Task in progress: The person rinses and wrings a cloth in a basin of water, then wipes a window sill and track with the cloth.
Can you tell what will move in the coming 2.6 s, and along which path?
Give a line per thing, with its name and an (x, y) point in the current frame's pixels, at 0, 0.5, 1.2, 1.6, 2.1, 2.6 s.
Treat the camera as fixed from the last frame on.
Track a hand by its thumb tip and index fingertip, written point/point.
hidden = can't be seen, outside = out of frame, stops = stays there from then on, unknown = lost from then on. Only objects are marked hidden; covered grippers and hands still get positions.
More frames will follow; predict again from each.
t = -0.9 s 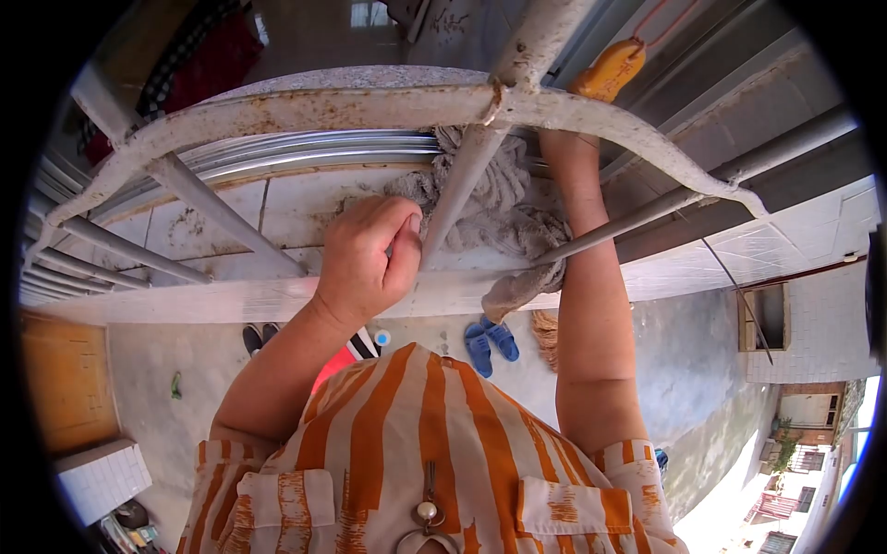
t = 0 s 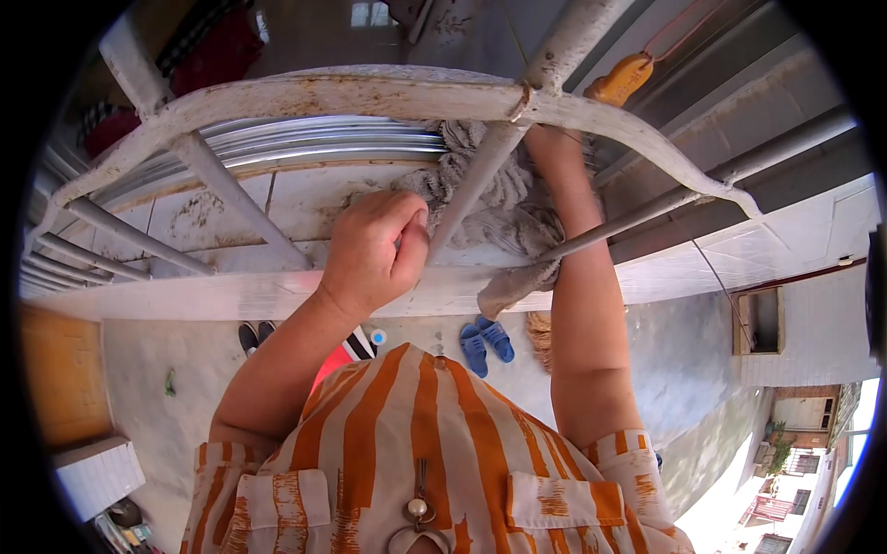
right hand: (514, 110)/(519, 94) (529, 112)/(536, 98) (553, 112)/(558, 104) (527, 113)/(530, 102) (541, 115)/(548, 101) (529, 119)/(534, 106)

